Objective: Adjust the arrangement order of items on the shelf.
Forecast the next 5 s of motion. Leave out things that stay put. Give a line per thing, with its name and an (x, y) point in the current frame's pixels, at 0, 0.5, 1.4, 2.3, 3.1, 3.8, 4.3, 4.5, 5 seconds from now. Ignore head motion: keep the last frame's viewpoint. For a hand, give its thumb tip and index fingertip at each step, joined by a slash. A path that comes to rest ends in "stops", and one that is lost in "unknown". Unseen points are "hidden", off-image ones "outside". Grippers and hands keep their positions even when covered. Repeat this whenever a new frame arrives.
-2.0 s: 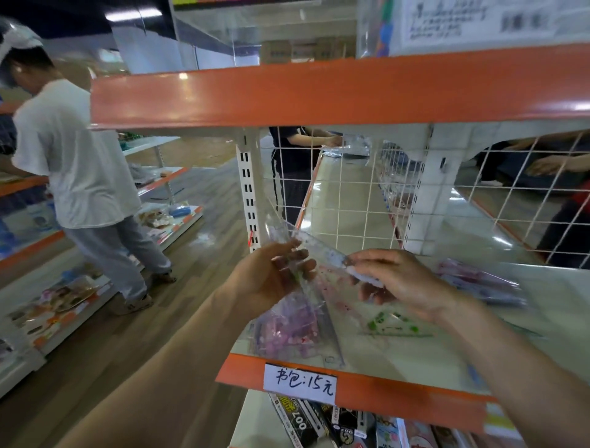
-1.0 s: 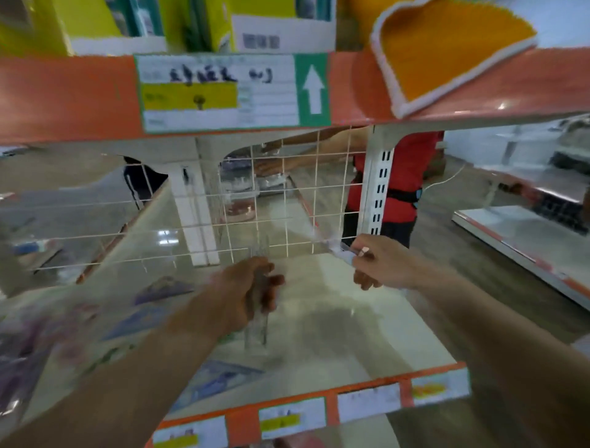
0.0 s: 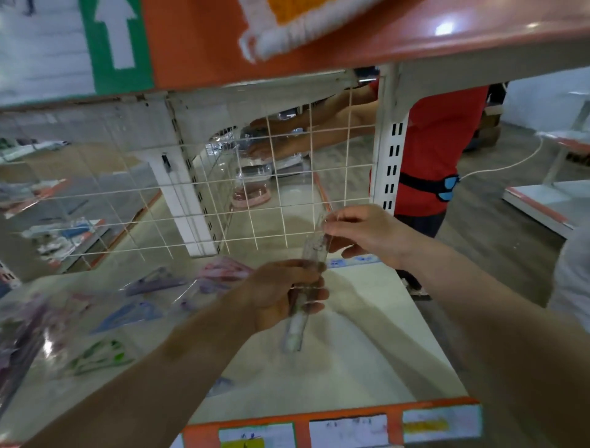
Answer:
clear ruler with green print: (305, 291) (332, 246) (328, 288) stops
clear ruler with purple edge: (301, 300) (297, 289) (265, 276) (299, 259) (349, 306) (337, 316) hidden hidden hidden
clear ruler with pink print: hidden hidden hidden hidden (60, 338) (60, 338) (60, 338) (60, 338) (31, 337)
left hand: (318, 278)/(327, 273) (302, 263)/(308, 263) (272, 255)/(277, 251) (313, 256)/(318, 248) (294, 262)/(294, 262) (205, 275)/(205, 277) outside outside outside
right hand: (321, 227)/(320, 232) (380, 222)/(379, 221) (357, 281)/(359, 289) (348, 244)/(339, 254) (368, 300)/(353, 278) (261, 300)/(255, 289) (28, 359)/(42, 325) (38, 344)/(60, 329) (16, 338)/(21, 352)

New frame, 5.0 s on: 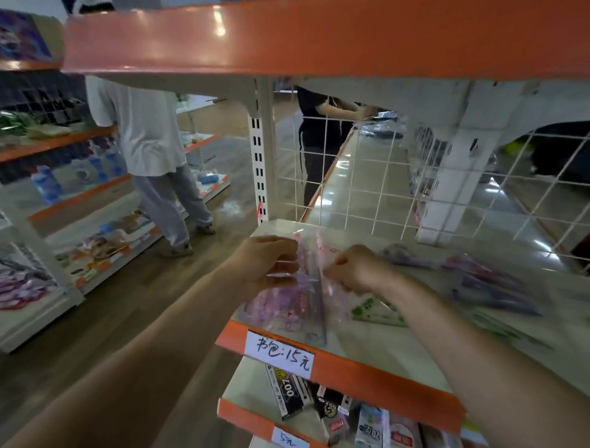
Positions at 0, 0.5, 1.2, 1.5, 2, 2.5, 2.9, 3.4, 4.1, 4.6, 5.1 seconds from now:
clear ruler with pink print: (326, 272) (273, 250) (267, 253) (266, 257) (264, 265) (285, 244) (321, 226) (432, 247) (573, 268) outside outside
clear ruler with purple edge: hidden hidden hidden (312, 278) (314, 280) (327, 247) (366, 225) (523, 238) outside outside outside
left hand: (296, 248)/(300, 249) (285, 247)/(291, 251) (279, 249)/(286, 250) (278, 255)/(284, 254) (277, 259)/(282, 258) (298, 240)/(304, 240) (341, 222)/(338, 222) (459, 227)/(459, 229) outside outside outside
right hand: (326, 270)/(332, 284) (333, 251)/(338, 248) (310, 265)/(331, 255) (306, 282)/(324, 283) (311, 291)/(315, 287) (343, 260)/(342, 262) (383, 251)/(379, 254) (514, 266)/(506, 270) outside outside outside

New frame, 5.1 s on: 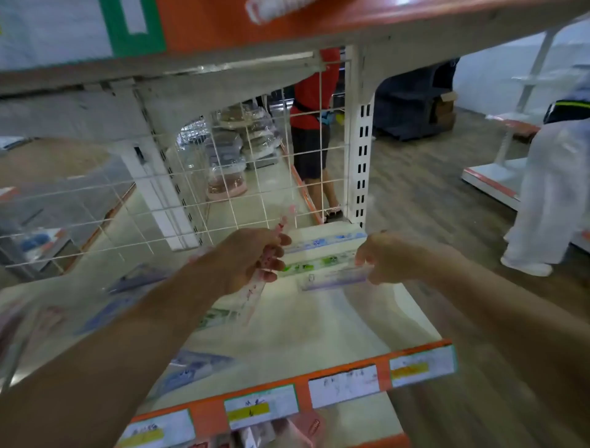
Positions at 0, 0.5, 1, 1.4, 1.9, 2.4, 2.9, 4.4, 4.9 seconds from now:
clear ruler with pink print: (267, 263) (300, 243) (330, 271) (330, 300) (311, 308) hidden hidden hidden hidden
clear ruler with purple edge: (336, 276) (348, 275) (348, 275) (348, 275) hidden hidden hidden hidden hidden
left hand: (278, 244)/(289, 246) (314, 230)/(317, 231) (322, 270)/(326, 270) (301, 266)/(301, 266) (174, 276)/(180, 276) outside outside outside outside
right hand: (366, 273)/(352, 259) (340, 204)/(332, 190) (347, 272)/(333, 250) (359, 295)/(355, 286) (215, 289)/(212, 284) (5, 342)/(9, 328) (7, 344)/(50, 314) outside outside

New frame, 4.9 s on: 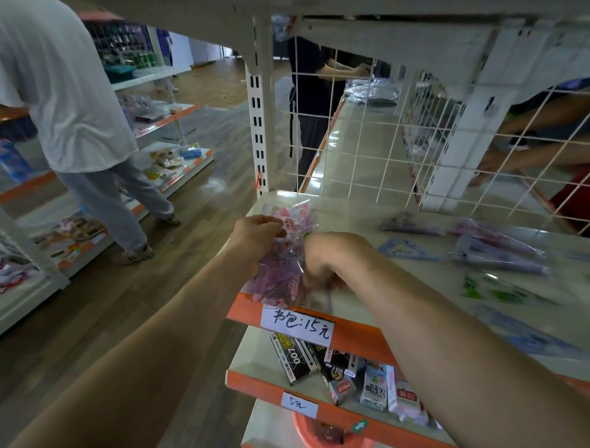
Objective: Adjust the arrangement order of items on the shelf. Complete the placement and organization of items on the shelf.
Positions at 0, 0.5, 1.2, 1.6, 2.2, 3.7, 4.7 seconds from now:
bunch of pink and purple wrapped rulers: (281, 263) (277, 254) (293, 248) (294, 250) (308, 250) (303, 249) (320, 251)
left hand: (279, 226)/(283, 225) (267, 217)/(273, 212) (271, 210)/(276, 205) (273, 212)/(274, 213) (281, 225)/(284, 223) (258, 228)/(262, 223) (286, 221)/(272, 206)
right hand: (309, 283)/(313, 270) (310, 268)/(313, 255) (309, 227)/(311, 221) (278, 259)/(309, 219) (278, 257)/(299, 232) (312, 227)/(316, 231) (315, 196)/(324, 213)

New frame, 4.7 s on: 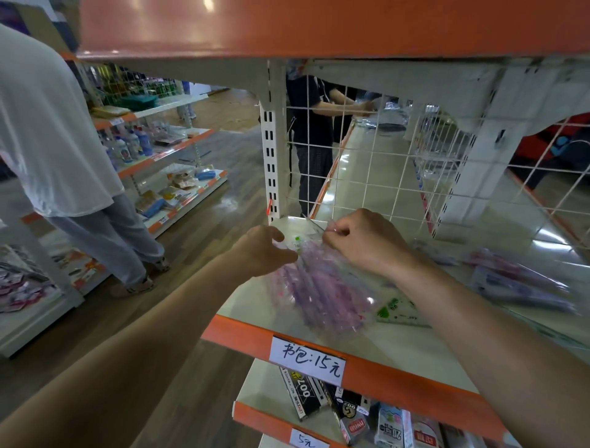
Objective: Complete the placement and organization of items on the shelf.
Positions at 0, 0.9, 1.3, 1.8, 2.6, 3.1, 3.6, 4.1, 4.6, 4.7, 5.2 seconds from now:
clear set square with pink print: hidden hidden hidden (315, 263) (323, 258) (321, 235) (383, 193) (397, 213) (418, 231) (436, 229) (490, 211)
clear set square with purple print: (313, 231) (312, 228) (301, 236) (278, 231) (274, 245) (235, 215) (349, 229) (406, 237) (415, 252) (434, 254) (474, 256)
left hand: (297, 251)/(283, 234) (309, 244)/(306, 244) (289, 250)/(295, 248) (277, 249)/(281, 249) (274, 254)/(276, 256) (227, 205)/(232, 218) (322, 223)/(334, 220) (383, 201)/(389, 229) (407, 232)/(410, 233) (423, 230)/(427, 236) (474, 229)/(468, 240)
right hand: (326, 227)/(335, 244) (339, 218)/(341, 239) (331, 245)/(339, 259) (309, 266)/(319, 275) (341, 253)/(344, 256) (355, 225)/(353, 230) (429, 208)/(434, 200) (454, 219)/(462, 208) (481, 241)/(480, 226) (502, 240)/(499, 227) (556, 235)/(549, 222)

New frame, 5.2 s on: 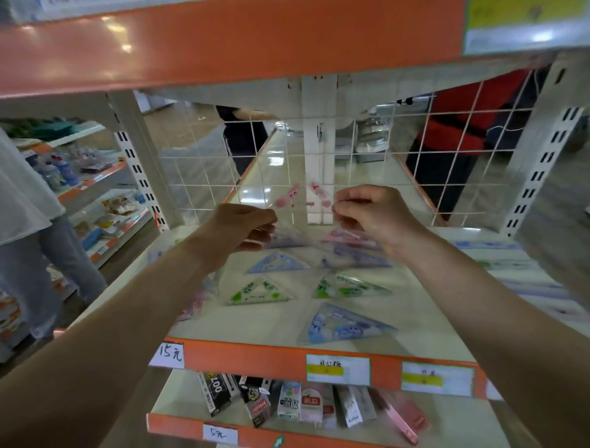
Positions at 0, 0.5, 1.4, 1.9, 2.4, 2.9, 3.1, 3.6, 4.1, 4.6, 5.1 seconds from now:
clear set square with pink print: (306, 196) (258, 247) (254, 322) stops
clear set square with purple print: (281, 236) (250, 279) (211, 269) (254, 241) (328, 239) (365, 227) (359, 228) (361, 242) (344, 232) (345, 248) (344, 254)
left hand: (275, 213)/(277, 223) (224, 255)/(229, 263) (182, 244)/(189, 252) (226, 251)/(223, 241) (314, 235)/(317, 233) (339, 230)/(339, 236) (353, 211)/(363, 236) (320, 246)/(334, 255) (313, 236)/(318, 242) (298, 246)/(301, 252) (294, 250)/(299, 253)
right hand: (336, 208)/(333, 198) (272, 260)/(280, 259) (279, 321)/(286, 316) (288, 245)/(284, 257) (337, 249)/(336, 247) (386, 204)/(379, 198) (353, 226)/(350, 222) (386, 237)/(377, 226) (353, 234)/(358, 228) (356, 251)/(370, 252) (343, 241)/(348, 244)

